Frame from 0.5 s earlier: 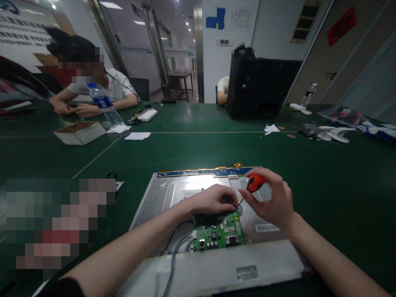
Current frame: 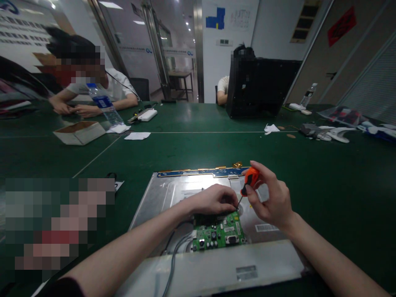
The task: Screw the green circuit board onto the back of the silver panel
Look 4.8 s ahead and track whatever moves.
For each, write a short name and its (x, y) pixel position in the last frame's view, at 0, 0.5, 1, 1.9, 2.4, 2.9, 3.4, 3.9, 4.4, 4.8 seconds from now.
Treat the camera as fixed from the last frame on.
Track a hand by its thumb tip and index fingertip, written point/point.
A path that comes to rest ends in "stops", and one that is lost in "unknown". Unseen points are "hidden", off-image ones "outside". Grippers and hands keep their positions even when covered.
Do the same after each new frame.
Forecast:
orange and black screwdriver: (249, 182) (249, 183) (248, 181) (246, 181) (246, 181) (248, 183) (256, 181) stops
left hand: (234, 210)/(237, 210) (235, 211)/(237, 209) (236, 211)/(237, 209) (236, 211)/(237, 210) (237, 212)/(237, 210) (236, 212)/(238, 210) (230, 199)/(236, 205) (204, 182)/(208, 182) (200, 189)/(202, 191) (231, 228)/(235, 231)
right hand: (247, 187)/(251, 163) (246, 188)/(250, 166) (245, 188)/(250, 163) (243, 188)/(248, 164) (245, 188)/(249, 164) (244, 187)/(250, 167) (250, 185)/(264, 162) stops

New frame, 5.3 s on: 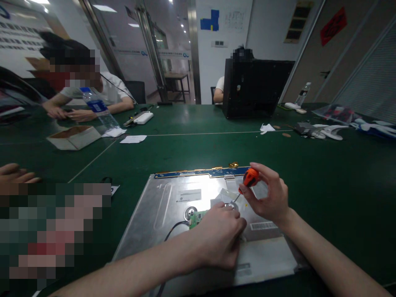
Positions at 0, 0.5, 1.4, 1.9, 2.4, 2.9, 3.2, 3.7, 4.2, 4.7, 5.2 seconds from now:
orange and black screwdriver: (248, 181) (256, 178) (254, 199) (253, 199) (252, 200) (251, 201) (252, 208) (252, 218) stops
left hand: (235, 245)/(235, 241) (236, 250)/(234, 240) (245, 276)/(239, 244) (245, 276)/(241, 244) (245, 276)/(240, 244) (245, 275)/(241, 244) (245, 274)/(240, 243) (246, 275)/(239, 243) (244, 274)/(239, 243) (245, 274)/(238, 245) (245, 274)/(239, 248)
right hand: (243, 185)/(250, 164) (249, 183)/(259, 161) (246, 200)/(256, 180) (245, 202)/(255, 181) (244, 203)/(253, 182) (244, 204)/(251, 183) (244, 211)/(253, 190) (245, 218)/(252, 200) (242, 224)/(251, 205) (249, 223)/(250, 202) (248, 224)/(248, 207)

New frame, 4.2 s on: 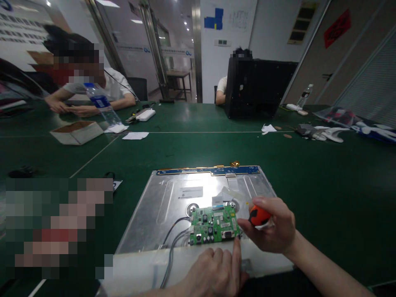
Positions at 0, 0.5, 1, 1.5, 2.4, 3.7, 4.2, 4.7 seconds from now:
left hand: (244, 269)/(240, 239) (245, 269)/(239, 241) (244, 270)/(239, 244) (246, 268)/(241, 240) (245, 271)/(243, 243) (249, 283)/(243, 242) (247, 278)/(242, 242) (247, 277)/(243, 241)
right hand: (245, 219)/(255, 201) (251, 219)/(254, 198) (250, 219)/(252, 202) (252, 217)/(255, 199) (250, 216)/(254, 200) (257, 223)/(253, 199) (255, 218)/(251, 200) (250, 217)/(253, 199)

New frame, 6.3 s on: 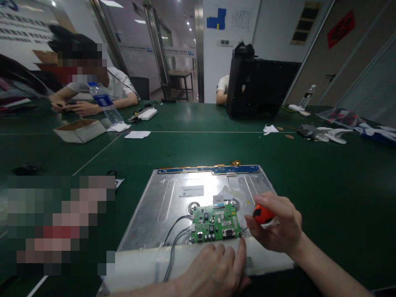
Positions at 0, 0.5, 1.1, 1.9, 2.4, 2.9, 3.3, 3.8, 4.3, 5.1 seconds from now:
right hand: (252, 214)/(254, 201) (260, 222)/(255, 198) (252, 216)/(253, 199) (251, 216)/(253, 200) (257, 218)/(256, 199) (261, 223)/(254, 199) (257, 218)/(253, 198) (260, 224)/(254, 205) (259, 220)/(254, 201) (261, 223)/(254, 198)

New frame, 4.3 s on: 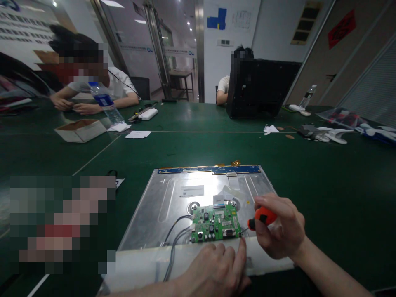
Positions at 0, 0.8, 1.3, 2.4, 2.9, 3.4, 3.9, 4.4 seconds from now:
right hand: (260, 220)/(254, 201) (262, 223)/(255, 198) (255, 228)/(253, 204) (263, 223)/(253, 202) (252, 216)/(253, 206) (263, 223)/(254, 200) (251, 218)/(252, 204) (261, 221)/(255, 198)

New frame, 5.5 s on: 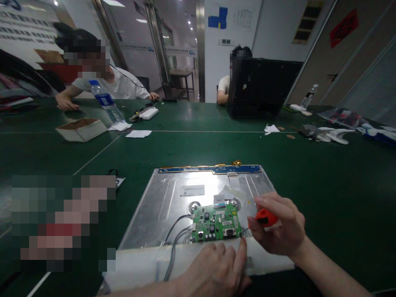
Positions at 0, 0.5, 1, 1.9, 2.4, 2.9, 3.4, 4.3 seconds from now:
right hand: (254, 215)/(254, 201) (264, 224)/(254, 201) (256, 218)/(254, 203) (254, 218)/(254, 202) (260, 221)/(256, 199) (256, 223)/(254, 200) (254, 217)/(254, 201) (250, 214)/(252, 201)

